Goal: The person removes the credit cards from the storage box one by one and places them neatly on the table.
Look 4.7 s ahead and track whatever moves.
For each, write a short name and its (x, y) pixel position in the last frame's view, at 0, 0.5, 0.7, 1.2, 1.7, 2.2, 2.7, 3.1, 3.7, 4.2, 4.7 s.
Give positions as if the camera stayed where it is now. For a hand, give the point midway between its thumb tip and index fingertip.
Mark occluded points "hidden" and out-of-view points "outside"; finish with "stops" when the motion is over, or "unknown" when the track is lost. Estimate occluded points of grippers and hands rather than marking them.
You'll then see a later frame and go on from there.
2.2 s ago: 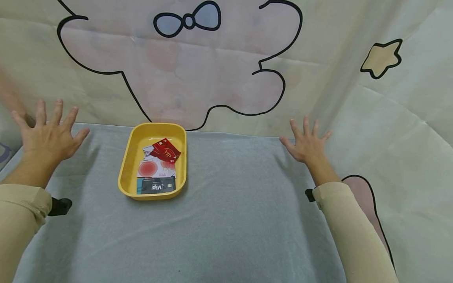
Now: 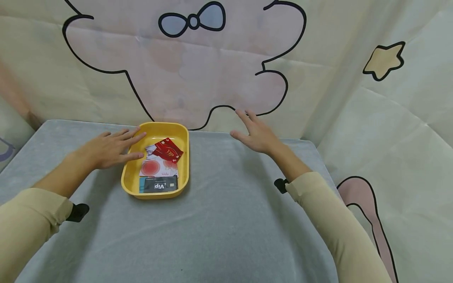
red VIP card: (170, 149) (170, 149) (170, 149) (170, 149) (170, 149) (170, 149) (169, 151) (168, 151) (166, 152) (161, 152) (158, 154)
right hand: (236, 120) (210, 120) (199, 121) (180, 123) (169, 127) (163, 131) (162, 133) (162, 135) (159, 141) (158, 142) (153, 143)

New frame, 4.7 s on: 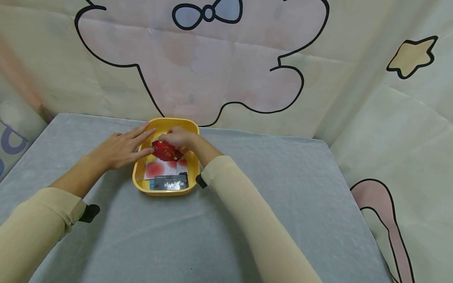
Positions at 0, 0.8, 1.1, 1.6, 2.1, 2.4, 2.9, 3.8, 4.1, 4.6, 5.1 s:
red VIP card: (168, 150) (165, 151) (164, 151) (160, 152) (159, 152) (158, 152) (157, 151) (160, 142) (167, 136) (178, 124) (195, 127)
right hand: (164, 140) (163, 140) (163, 141) (163, 137) (162, 137) (164, 138) (162, 139) (167, 134) (172, 127) (182, 115) (200, 117)

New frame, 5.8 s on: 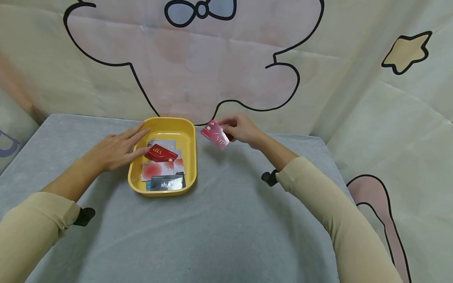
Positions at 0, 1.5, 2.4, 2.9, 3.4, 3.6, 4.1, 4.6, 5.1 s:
red VIP card: (215, 134) (227, 143) stops
right hand: (222, 127) (234, 137) (232, 133) (232, 131) (224, 118) (213, 114) (186, 125) (172, 141) (166, 150)

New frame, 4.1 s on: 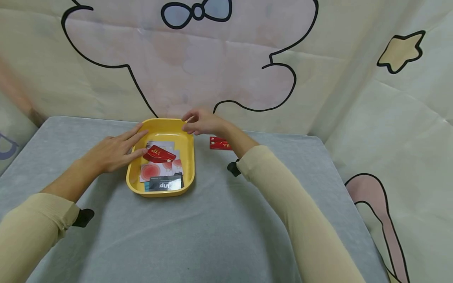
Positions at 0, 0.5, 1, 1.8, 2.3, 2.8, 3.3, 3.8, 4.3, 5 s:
white card with pink circles: (156, 170) (156, 170) (156, 170) (156, 170) (156, 170) (154, 169) (154, 169) (157, 163) (165, 153) (192, 132)
right hand: (183, 125) (170, 142) (164, 151) (159, 158) (158, 156) (161, 157) (161, 158) (164, 153) (173, 145) (202, 126)

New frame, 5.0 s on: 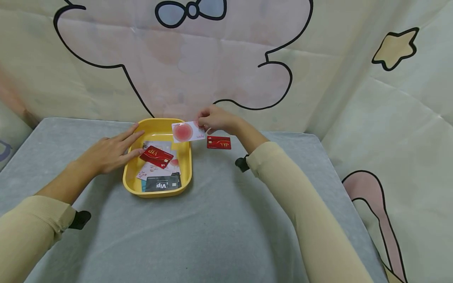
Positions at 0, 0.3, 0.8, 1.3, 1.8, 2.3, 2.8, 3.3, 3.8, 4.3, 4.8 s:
white card with pink circles: (188, 131) (208, 132) (225, 128) (231, 128) (239, 128) (244, 134) (247, 138) (240, 139) (241, 140) (245, 142) (244, 143)
right hand: (198, 125) (215, 121) (233, 120) (239, 124) (246, 124) (251, 124) (249, 130) (248, 135) stops

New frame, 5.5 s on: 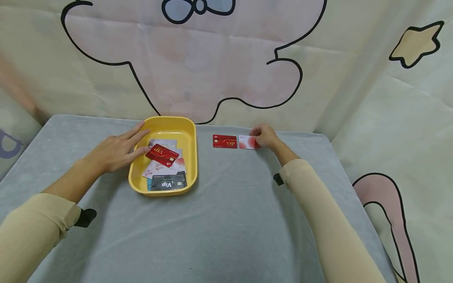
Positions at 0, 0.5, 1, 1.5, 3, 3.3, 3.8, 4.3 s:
right hand: (257, 137) (256, 135) (234, 122) (199, 127) (163, 173) (160, 175) stops

